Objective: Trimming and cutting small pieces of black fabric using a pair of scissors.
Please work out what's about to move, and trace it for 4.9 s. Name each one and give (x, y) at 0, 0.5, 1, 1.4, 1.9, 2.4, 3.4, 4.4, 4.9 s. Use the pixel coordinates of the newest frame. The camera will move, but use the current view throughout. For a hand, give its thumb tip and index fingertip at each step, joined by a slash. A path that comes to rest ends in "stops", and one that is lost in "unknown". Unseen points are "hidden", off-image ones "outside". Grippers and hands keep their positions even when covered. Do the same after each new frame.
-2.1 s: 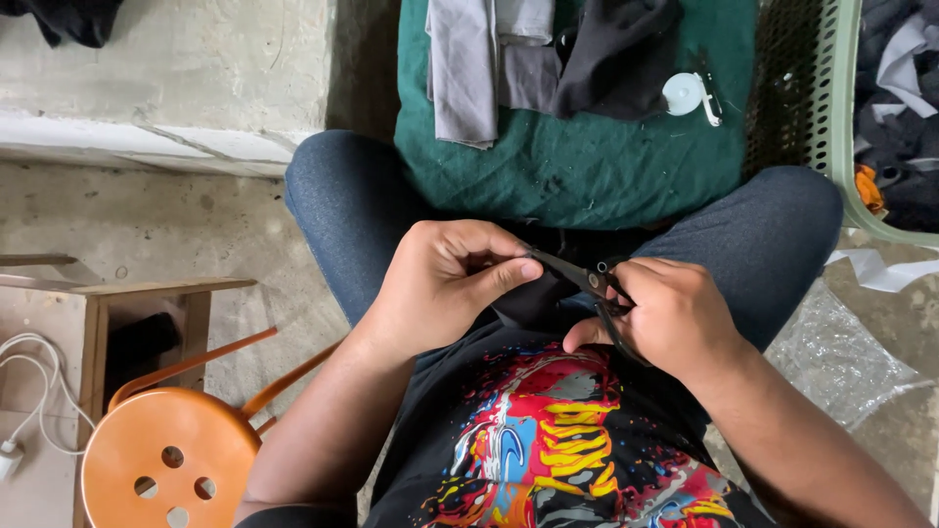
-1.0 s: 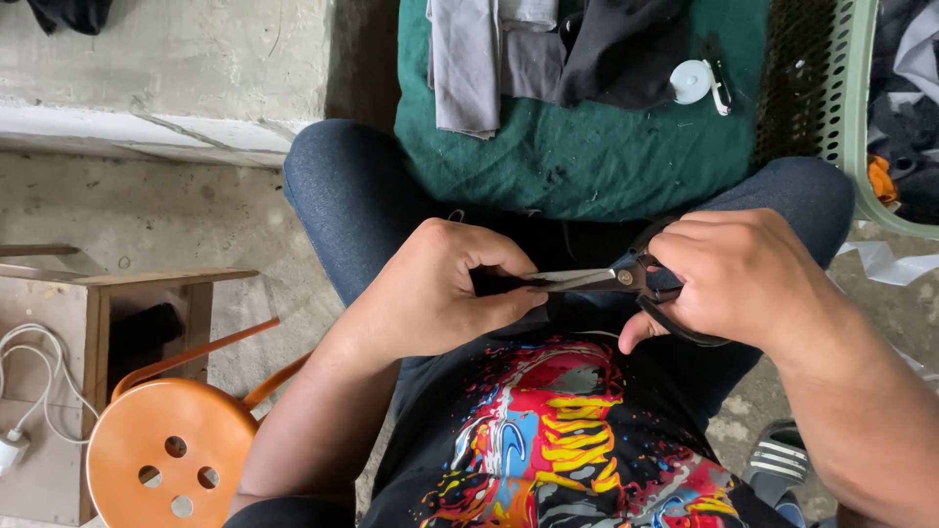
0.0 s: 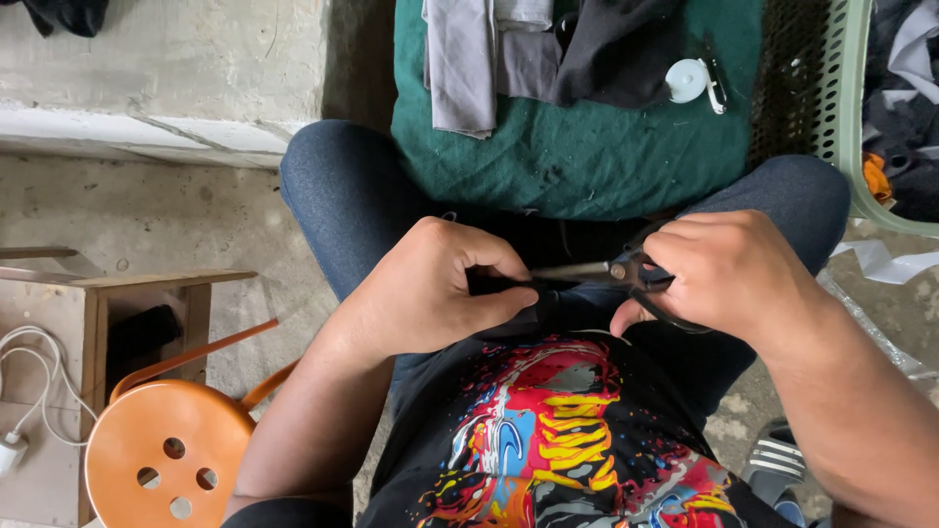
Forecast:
black-handled scissors: (618, 271) (648, 220) (704, 212) (721, 209) (731, 211) (716, 209) (674, 258) (640, 272) (640, 272)
small black fabric piece: (514, 295) (542, 283) (539, 237) (550, 240) (550, 250) (550, 247) (527, 263) stops
left hand: (532, 295)/(522, 303) (520, 263)/(520, 258) (459, 212)/(467, 212) (467, 212)/(474, 210) (542, 262)/(520, 224) (511, 224)/(519, 222) (533, 256)/(526, 252) stops
right hand: (599, 324)/(689, 275) (611, 292)/(565, 225) (617, 239)/(631, 217) (608, 241)/(629, 201) (609, 237)/(637, 196) (603, 245)/(624, 204) (671, 322)/(632, 265) (640, 366)/(688, 294) (638, 357)/(687, 295)

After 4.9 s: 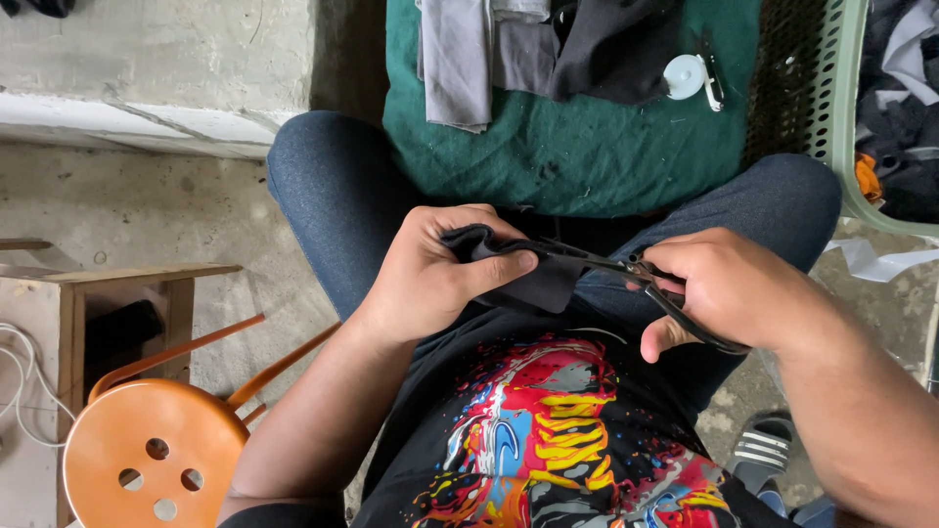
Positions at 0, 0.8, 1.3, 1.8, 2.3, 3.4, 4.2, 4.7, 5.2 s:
black-handled scissors: (635, 271) (632, 269) (630, 265) (634, 260) (627, 263) (627, 260) (629, 263) (624, 260) (635, 245)
left hand: (533, 259)/(526, 258) (530, 250)/(531, 246) (529, 246)/(532, 245) (532, 248)/(537, 244) (538, 256)/(542, 249) (542, 258)/(543, 252) (545, 263)/(546, 256) (544, 266)/(540, 264) (547, 254)/(550, 244)
right hand: (633, 358)/(682, 295) (625, 343)/(677, 298) (627, 324)/(686, 294) (621, 346)/(691, 282) (610, 342)/(691, 281) (599, 316)/(689, 279) (603, 339)/(692, 278) (592, 324)/(691, 277) (628, 326)/(581, 227)

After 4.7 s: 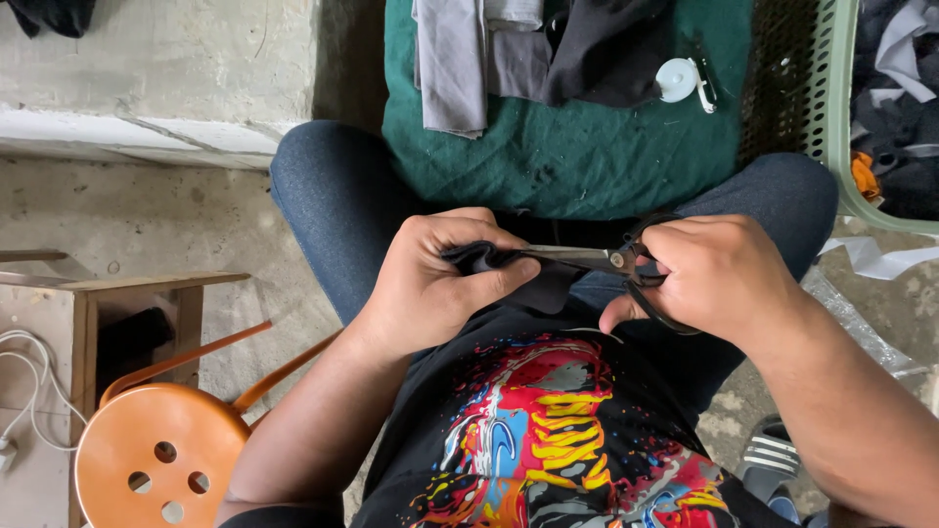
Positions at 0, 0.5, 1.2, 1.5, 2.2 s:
black-handled scissors: (618, 260) (627, 244) (680, 178) (667, 175) (645, 207)
small black fabric piece: (519, 276) (527, 257) (556, 220) (536, 216) (536, 228)
left hand: (535, 265)/(531, 263) (538, 254)/(541, 244) (531, 232)/(536, 226) (503, 214)/(494, 184) (492, 228)/(503, 199)
right hand: (588, 323)/(684, 276) (620, 324)/(576, 228) (588, 214)/(598, 207) (587, 220)/(616, 181) (585, 240)/(596, 210)

